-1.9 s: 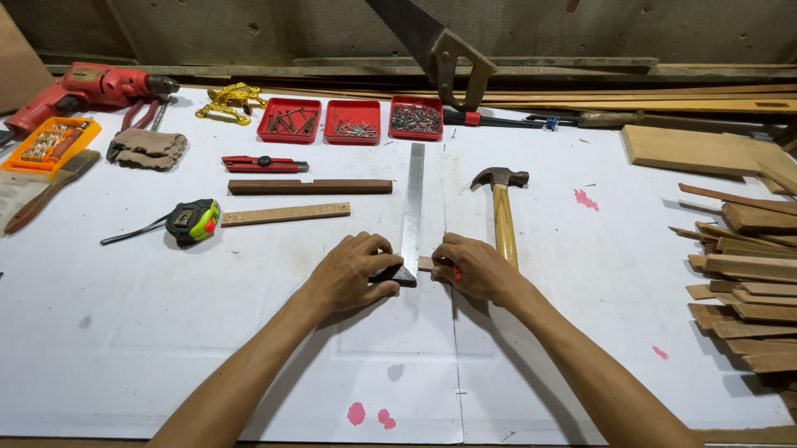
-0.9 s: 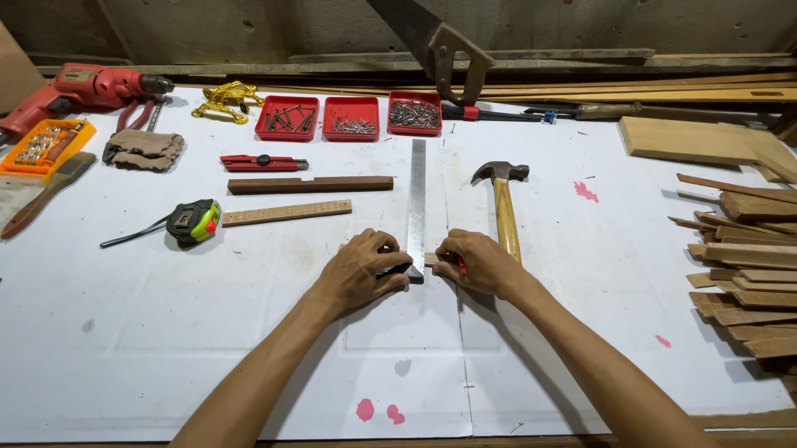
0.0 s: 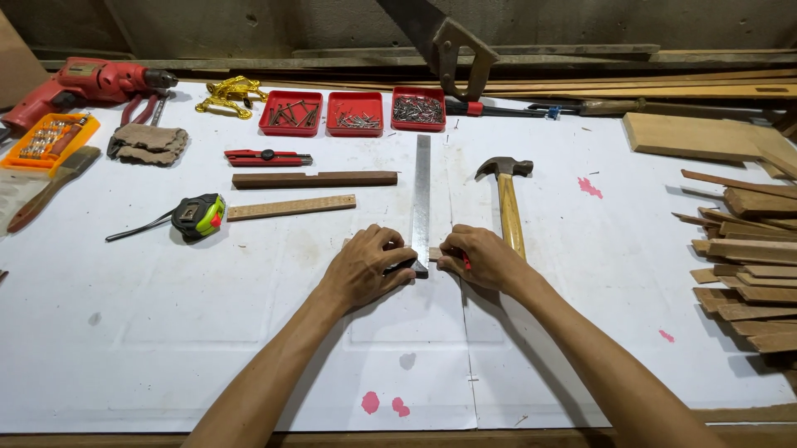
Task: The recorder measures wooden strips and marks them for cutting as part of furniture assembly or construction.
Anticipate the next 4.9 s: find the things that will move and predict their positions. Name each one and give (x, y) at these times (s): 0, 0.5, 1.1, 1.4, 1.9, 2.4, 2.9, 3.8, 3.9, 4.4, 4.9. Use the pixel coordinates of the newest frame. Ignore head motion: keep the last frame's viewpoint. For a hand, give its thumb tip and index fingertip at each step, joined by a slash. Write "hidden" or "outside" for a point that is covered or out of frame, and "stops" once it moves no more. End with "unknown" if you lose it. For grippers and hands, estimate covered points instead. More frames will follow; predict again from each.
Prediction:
metal try square with black handle: (421, 223) (421, 222) (421, 218) (421, 219) (419, 219) (420, 220) (419, 217) (550, 234) (586, 240) (631, 273) (630, 272)
red pencil: (467, 263) (467, 234) (464, 234) (462, 236) (463, 233) (466, 231) (456, 232) (437, 234) stops
light wooden strip: (435, 254) (432, 252) (427, 247) (427, 248) (428, 248) (428, 250) (413, 265) stops
left hand: (414, 278)/(412, 259) (416, 278)/(411, 259) (417, 277)/(413, 258) (417, 278)/(413, 259) (416, 279)/(413, 258) (416, 279)/(411, 258) (412, 278)/(403, 255) (518, 305)/(514, 271) (550, 311)/(546, 279) (596, 338)/(594, 306) (572, 320)/(575, 300)
right hand: (438, 265)/(449, 258) (455, 213)/(460, 244) (440, 224)/(455, 244) (442, 221)/(454, 243) (439, 225)/(453, 245) (439, 216)/(443, 224) (437, 250)/(442, 209) (537, 308)/(532, 260) (570, 316)/(567, 269) (613, 342)/(607, 304) (598, 323)/(598, 286)

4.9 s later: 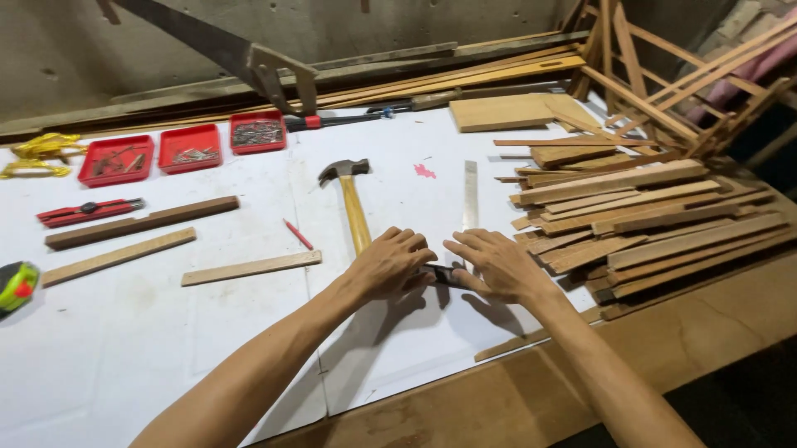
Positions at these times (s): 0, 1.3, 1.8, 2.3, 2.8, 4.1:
light wooden strip: (252, 268) (231, 232) (125, 263) (125, 239) (122, 240) (153, 267)
light wooden strip: (120, 256) (120, 256) (120, 256) hidden hidden (165, 273)
left hand: (430, 277)/(430, 260) (227, 249)/(218, 238) (142, 282)/(127, 253) (132, 262)/(122, 246) (123, 259)/(118, 247) (175, 278)/(158, 279)
right hand: (454, 273)/(448, 241) (289, 228)/(287, 216) (214, 248)/(199, 234) (196, 236)/(188, 224) (191, 241)/(188, 229) (223, 276)/(214, 252)

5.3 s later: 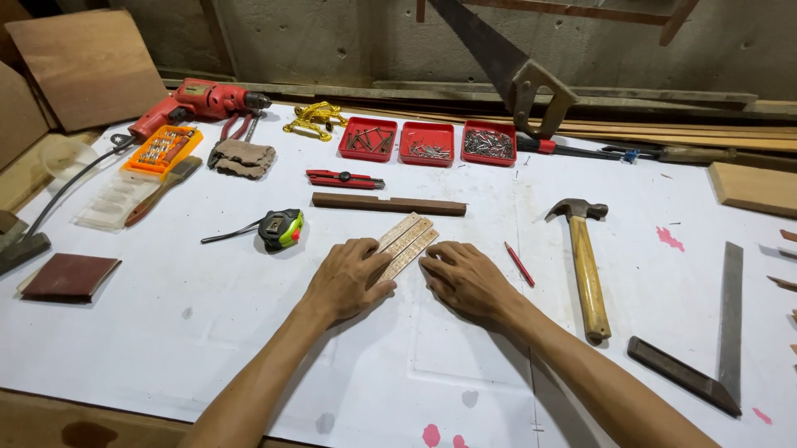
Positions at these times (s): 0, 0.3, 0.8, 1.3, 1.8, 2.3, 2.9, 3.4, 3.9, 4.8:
light wooden strip: (384, 243) (387, 230) (362, 252) stops
light wooden strip: hidden hidden hidden hidden hidden outside outside outside (793, 340) (499, 251)
left hand: (393, 288)/(388, 258) (406, 276)/(408, 247) (617, 337)/(644, 293) outside outside outside outside outside (730, 339)/(714, 322) (474, 269)/(459, 257)
right hand: (430, 282)/(422, 260) (468, 284)/(459, 255) (704, 373)/(708, 334) outside outside outside outside outside outside (543, 251)/(547, 240)

